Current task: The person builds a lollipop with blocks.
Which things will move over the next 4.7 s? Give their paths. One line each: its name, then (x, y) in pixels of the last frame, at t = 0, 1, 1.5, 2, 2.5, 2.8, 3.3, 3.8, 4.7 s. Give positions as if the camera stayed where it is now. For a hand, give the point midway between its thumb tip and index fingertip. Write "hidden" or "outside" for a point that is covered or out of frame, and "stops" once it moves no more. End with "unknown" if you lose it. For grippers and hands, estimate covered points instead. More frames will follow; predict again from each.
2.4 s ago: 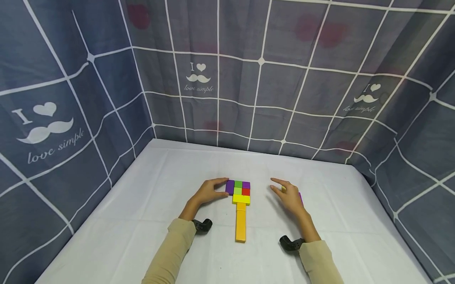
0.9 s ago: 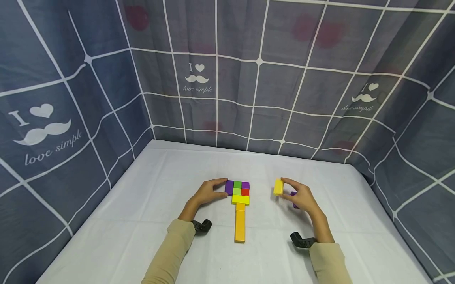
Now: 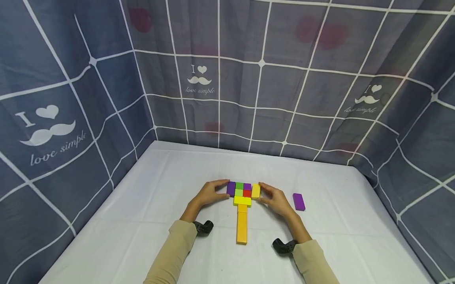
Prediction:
purple rectangular block: (299, 202) (299, 202) (299, 202) (299, 202) (299, 202) (299, 202) (283, 194) (274, 190) (271, 192)
right hand: (257, 193) (256, 194) (258, 195) (276, 196) (299, 202) (299, 204) (283, 196) (274, 193) (272, 192)

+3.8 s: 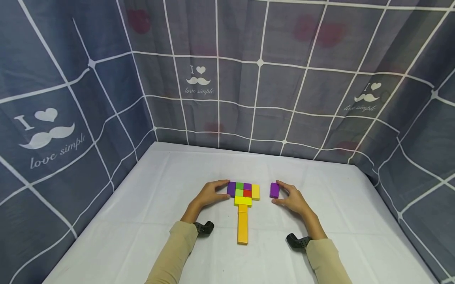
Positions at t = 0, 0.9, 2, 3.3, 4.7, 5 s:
purple rectangular block: (274, 190) (271, 192) (274, 193) (272, 191) (264, 180) (264, 180)
right hand: (274, 192) (272, 191) (274, 195) (272, 192) (266, 182) (267, 182)

